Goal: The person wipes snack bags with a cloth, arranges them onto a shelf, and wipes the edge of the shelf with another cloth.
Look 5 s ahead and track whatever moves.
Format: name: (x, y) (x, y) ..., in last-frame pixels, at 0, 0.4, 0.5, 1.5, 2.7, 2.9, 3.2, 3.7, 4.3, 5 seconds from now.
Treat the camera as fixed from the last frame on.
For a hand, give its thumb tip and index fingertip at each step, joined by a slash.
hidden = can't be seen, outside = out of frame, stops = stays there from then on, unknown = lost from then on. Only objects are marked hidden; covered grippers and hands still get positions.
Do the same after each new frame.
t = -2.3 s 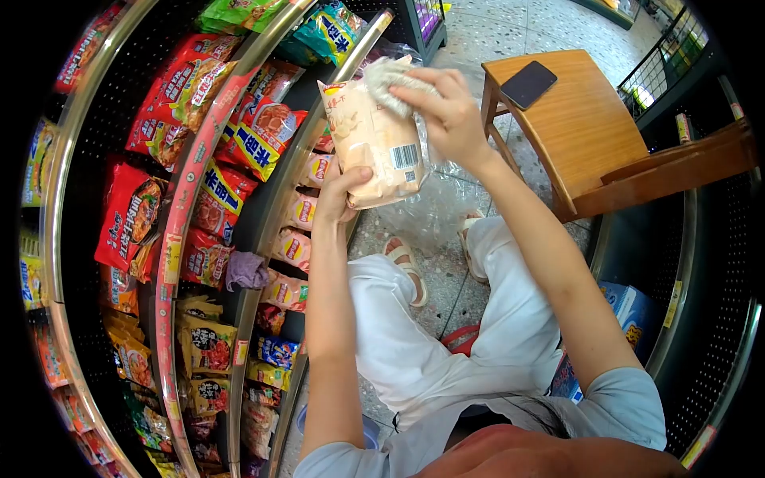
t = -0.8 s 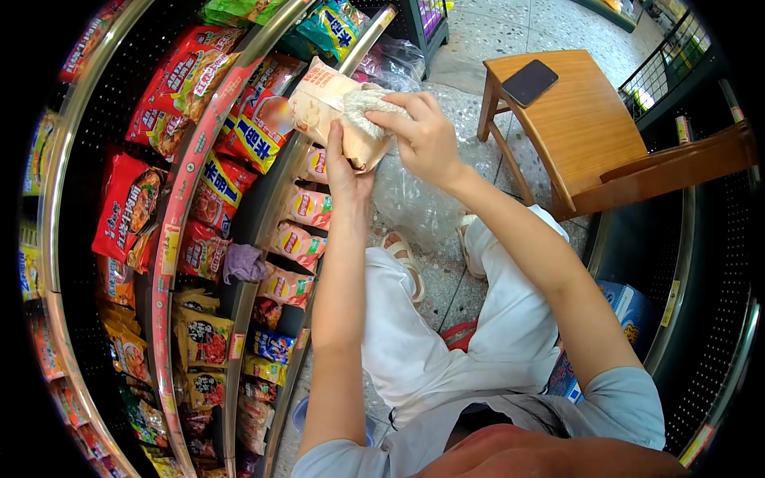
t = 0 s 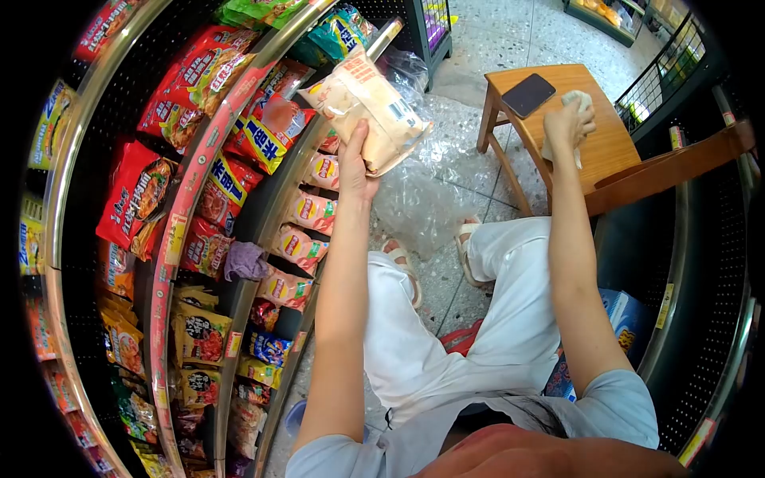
peach Lay's chip bag: (366, 111) (375, 113) (375, 116) (449, 148) (385, 141) (366, 136) (346, 135) (349, 143) (359, 131) (359, 131)
off-white cloth: (575, 116) (573, 144) stops
empty clear plastic bag: (428, 185) (428, 185) (428, 185) (428, 185) (428, 185) (428, 185) (428, 185) (428, 185) (428, 185) (440, 122)
clear bag of pink snack packs: (404, 69) (404, 69) (404, 69) (404, 69) (404, 69) (404, 69) (404, 69) (404, 69) (424, 63) (408, 75)
left hand: (362, 122)/(363, 112) (379, 126)/(370, 113) (385, 127)/(372, 116) (437, 214)/(422, 177) (389, 147)/(389, 145) (375, 143)/(371, 142) (356, 133)/(346, 143) (360, 141)/(349, 149) (391, 113)/(375, 87) (386, 93)/(382, 93)
right hand: (557, 112)/(578, 100) (551, 125)/(573, 111) (521, 101)/(542, 80) (471, 172)/(468, 134) (396, 137)/(400, 135) (392, 134)/(397, 130) (404, 148)/(405, 144) (425, 157)/(429, 146) (439, 183)/(454, 153) (452, 140)/(452, 143)

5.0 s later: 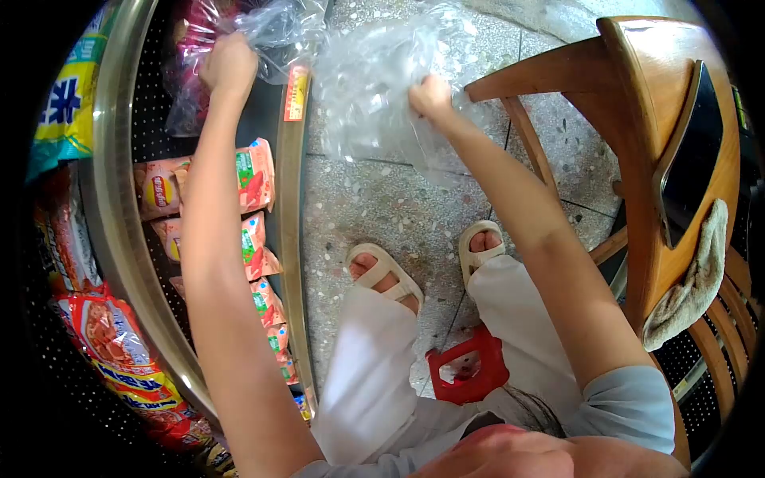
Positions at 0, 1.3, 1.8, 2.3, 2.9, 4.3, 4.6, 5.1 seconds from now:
purple cloth: (237, 444) (237, 444) (237, 444) (237, 444) (237, 444) (220, 461) (223, 396) (255, 318)
empty clear plastic bag: (388, 90) outside stops
clear bag of pink snack packs: (227, 50) outside outside outside stops
left hand: (243, 48)/(237, 50) (381, 16)/outside (482, 43)/(489, 8) (337, 130)/(337, 117) (270, 263)/(270, 251) (226, 471)/(220, 464) (202, 413)/(194, 396) (207, 346)/(208, 329)
right hand: (414, 89)/(414, 90) (425, 99)/(425, 76) (457, 130)/(451, 118) (384, 83)/(377, 75) (247, 129)/(236, 125) (266, 374)/(260, 367) (232, 431)/(182, 369) (233, 303)/(237, 280)

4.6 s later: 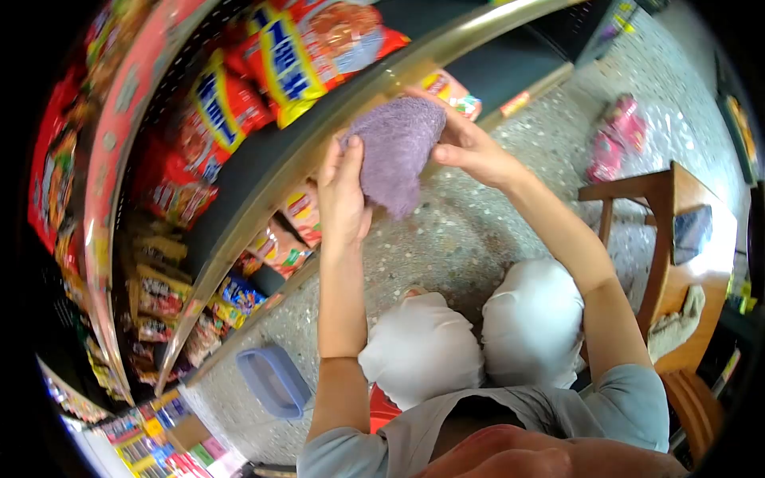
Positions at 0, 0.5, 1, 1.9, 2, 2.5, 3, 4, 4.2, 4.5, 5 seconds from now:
purple cloth: (394, 149) (432, 158) (427, 165) (441, 156) (444, 163) (448, 182) (485, 140) (400, 209) (402, 203) (409, 190) (418, 175)
left hand: (353, 137)/(365, 124) (378, 132)/(386, 128) (397, 137)/(398, 130) (442, 177)/(420, 147) (440, 180)/(428, 162) (435, 146)/(438, 147) (436, 108)/(428, 111) (368, 133)/(369, 131) (373, 129)/(374, 127) stops
right hand: (432, 152)/(406, 101) (467, 128)/(461, 128) (437, 155)/(433, 150) (455, 130)/(439, 120) (455, 130)/(442, 123) (461, 151)/(444, 145) (499, 118)/(479, 120) (405, 210)/(397, 197) (409, 203)/(402, 191) (419, 194)/(411, 181) (428, 190)/(421, 179)

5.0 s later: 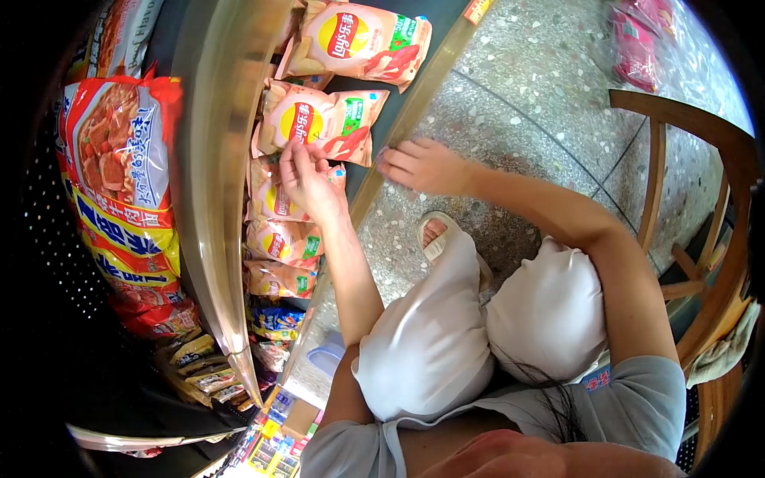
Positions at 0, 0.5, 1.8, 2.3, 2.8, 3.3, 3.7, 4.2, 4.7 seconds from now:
purple cloth: (384, 157) (370, 186) (438, 124) (420, 125) (397, 151) (425, 113) (403, 141) (416, 122) (434, 88)
left hand: (295, 145)/(297, 139) (301, 142)/(300, 137) (315, 135)/(313, 129) (369, 126)/(369, 120) (369, 124)/(372, 126) (367, 125)/(371, 125) (365, 122)/(370, 120) (370, 122)/(373, 121) (392, 124)/(389, 120)
right hand: (404, 176)/(387, 167) (390, 193)/(369, 183) (424, 158)/(406, 147) (431, 146)/(419, 134) (410, 162)/(398, 148) (436, 121)/(420, 99) (414, 155)/(399, 137) (427, 131)/(410, 112) (443, 97)/(432, 75)

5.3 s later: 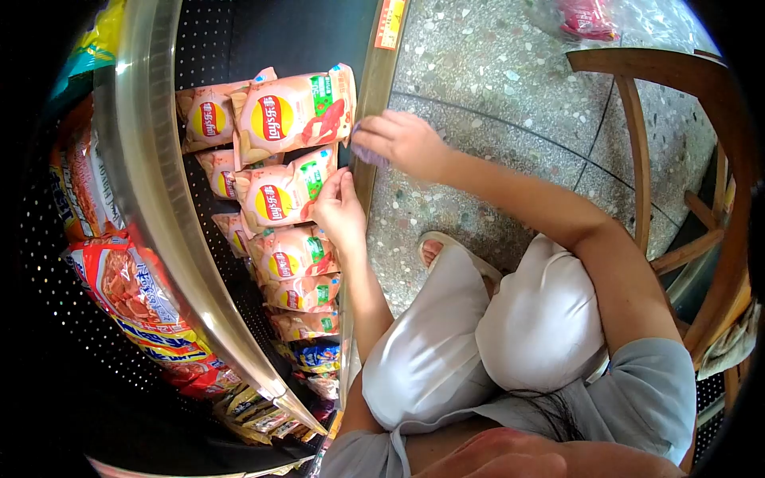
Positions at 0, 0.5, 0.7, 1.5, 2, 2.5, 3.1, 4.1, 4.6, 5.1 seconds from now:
purple cloth: (367, 147) (374, 113) (368, 150) (389, 104) (376, 166) (376, 102) (371, 138) (378, 104) (393, 87) (396, 86)
right hand: (380, 151)/(358, 137) (386, 117)/(366, 98) (381, 157)/(360, 138) (403, 110)/(389, 95) (388, 171)/(373, 158) (389, 103)/(375, 82) (382, 143)/(365, 123) (389, 107)/(375, 86) (404, 90)/(393, 71) (401, 88)/(398, 68)

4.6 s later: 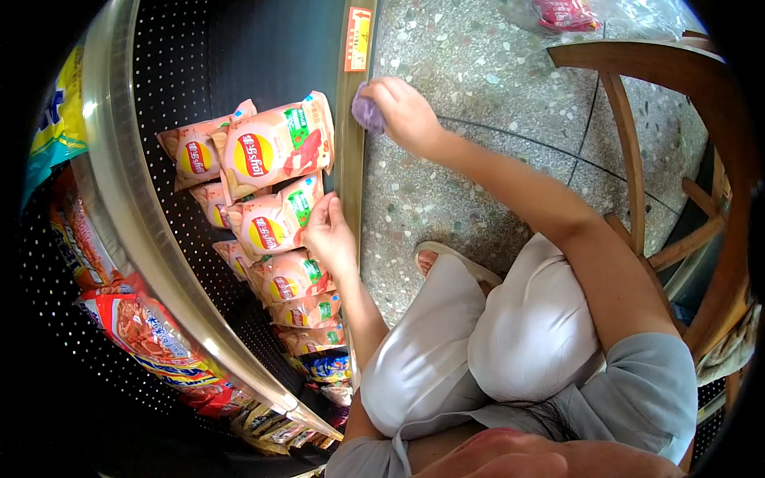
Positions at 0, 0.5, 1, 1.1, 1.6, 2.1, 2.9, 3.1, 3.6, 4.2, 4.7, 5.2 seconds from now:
purple cloth: (367, 110) (370, 108) (375, 90) (362, 99) (357, 73) (359, 27) (379, 35) (381, 24) (362, 73) outside outside outside
left hand: (332, 200)/(330, 195) (334, 200)/(330, 194) (333, 142)/(327, 131) (335, 123)/(331, 114) (338, 111)/(338, 105) stops
right hand: (379, 111)/(365, 94) (376, 109)/(370, 90) (391, 94)/(375, 64) (372, 112)/(359, 80) (366, 78)/(352, 56) (368, 34)/(355, 13) (387, 35)/(377, 13) (387, 26)/(381, 5) (377, 77)/(359, 55) outside outside outside

